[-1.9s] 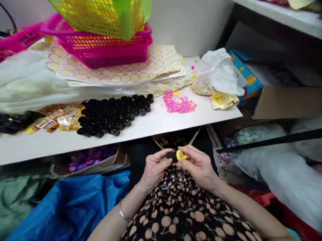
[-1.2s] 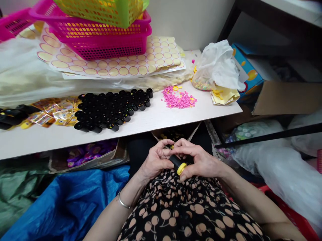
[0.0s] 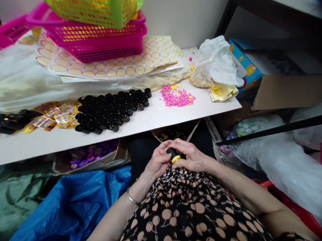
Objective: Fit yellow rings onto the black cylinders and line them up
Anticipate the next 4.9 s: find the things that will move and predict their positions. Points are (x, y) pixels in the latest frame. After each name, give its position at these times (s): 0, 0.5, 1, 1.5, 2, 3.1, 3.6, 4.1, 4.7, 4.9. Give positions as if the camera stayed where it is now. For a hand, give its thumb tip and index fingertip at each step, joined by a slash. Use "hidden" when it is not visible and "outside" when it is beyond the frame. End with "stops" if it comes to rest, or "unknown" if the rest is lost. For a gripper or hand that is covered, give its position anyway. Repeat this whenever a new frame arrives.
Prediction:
black cylinder with yellow ends: (174, 155) (174, 151) (180, 155) (183, 164) (178, 152) stops
left hand: (173, 156)/(173, 142) (173, 156)/(172, 144) (180, 161)/(182, 150) (178, 164)/(190, 157) (180, 159)/(182, 149) (179, 157)/(180, 147) (180, 157)/(179, 149) stops
right hand: (173, 167)/(167, 152) (177, 162)/(176, 150) (181, 166)/(180, 151) (184, 178)/(172, 158) (180, 160)/(177, 150) (179, 161)/(176, 152) (184, 156)/(177, 148) (178, 161)/(175, 152) (179, 157)/(175, 152) (180, 157)/(176, 151)

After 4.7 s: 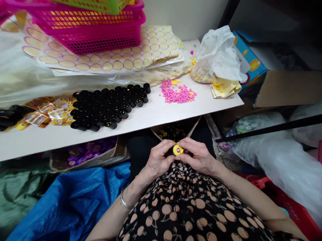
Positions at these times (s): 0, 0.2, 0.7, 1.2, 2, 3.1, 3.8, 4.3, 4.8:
black cylinder with yellow ends: (177, 150) (177, 149) (179, 150) (180, 150) (182, 154) (184, 161) (181, 153) (178, 151) (176, 149)
left hand: (178, 155)/(179, 147) (179, 155)/(178, 147) (182, 156)/(183, 147) (186, 157)/(183, 146) (181, 156)/(184, 149) (186, 164)/(189, 157) (185, 158)/(186, 153) (180, 154)/(181, 146) (172, 151)/(178, 144)
right hand: (179, 156)/(175, 150) (180, 156)/(176, 150) (181, 156)/(178, 149) (182, 155)/(179, 149) (182, 161)/(176, 145) (183, 174)/(176, 156) (176, 159)/(173, 150) (180, 159)/(179, 141) (180, 159)/(177, 145)

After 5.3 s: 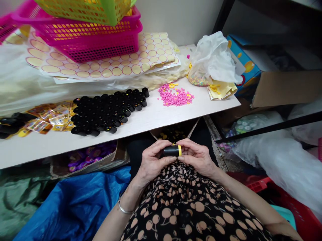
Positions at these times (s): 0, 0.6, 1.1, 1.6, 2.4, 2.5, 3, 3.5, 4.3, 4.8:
black cylinder with yellow ends: (173, 151) (175, 157) (180, 162) (174, 155) (175, 154) (176, 153) (173, 152) stops
left hand: (175, 159)/(173, 145) (180, 167)/(182, 153) (175, 165)/(185, 157) (185, 178)/(174, 140) (184, 173)/(176, 141) (182, 176)/(175, 139) (173, 156)/(174, 146) (172, 155)/(174, 147) (175, 157)/(177, 148) (178, 161)/(181, 154)
right hand: (181, 160)/(178, 145) (178, 165)/(170, 153) (177, 176)/(169, 159) (170, 165)/(166, 146) (171, 161)/(168, 145) (172, 159)/(169, 143) (174, 161)/(172, 143) (176, 158)/(172, 149) stops

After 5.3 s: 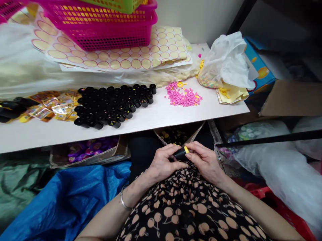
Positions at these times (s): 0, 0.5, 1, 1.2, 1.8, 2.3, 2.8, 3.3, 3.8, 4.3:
black cylinder with yellow ends: (181, 153) (186, 165) (186, 167) (186, 166) (183, 158) (184, 151) (185, 146) (188, 153) (187, 168) (185, 162)
left hand: (187, 165)/(185, 151) (185, 168)/(190, 159) (188, 170)/(194, 164) (184, 168)/(192, 164) (193, 180)/(189, 145) (184, 148)/(186, 143) (185, 147)/(182, 137) (191, 164)/(191, 149) (190, 175)/(187, 173) (187, 164)/(184, 165)
right hand: (187, 154)/(182, 149) (186, 174)/(178, 155) (188, 182)/(174, 160) (185, 180)/(175, 159) (179, 165)/(175, 152) (180, 162)/(179, 141) (191, 156)/(192, 145) (197, 159)/(195, 148) (195, 176)/(188, 165) (186, 167)/(185, 164)

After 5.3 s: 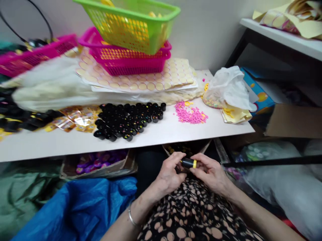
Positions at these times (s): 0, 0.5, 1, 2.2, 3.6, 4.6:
black cylinder with colored beads: (129, 137) (121, 143) (136, 141) (175, 128) stops
left hand: (183, 171)/(187, 157) (128, 136)/(118, 135) (147, 138)/(140, 132) (179, 128)/(176, 123) (177, 128)/(178, 125) (180, 126)/(178, 123)

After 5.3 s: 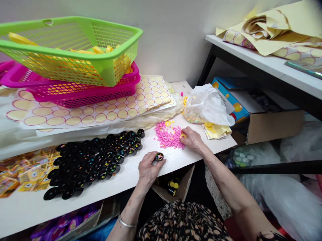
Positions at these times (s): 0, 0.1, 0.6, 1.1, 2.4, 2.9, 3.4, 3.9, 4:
yellow ring with tab: (183, 136) (183, 136) (186, 138) (188, 136) (168, 171) (159, 157) stops
left hand: (164, 160)/(161, 155) (163, 160)/(161, 155) (163, 160)/(158, 153) (186, 177)/(185, 161) (167, 166)/(167, 174) (151, 157)/(154, 160) (158, 155)/(160, 157) stops
right hand: (182, 138)/(182, 135) (181, 138)/(181, 135) (187, 139)/(182, 136) (187, 137)/(190, 136) (168, 178)/(164, 169) (157, 163)/(158, 160) stops

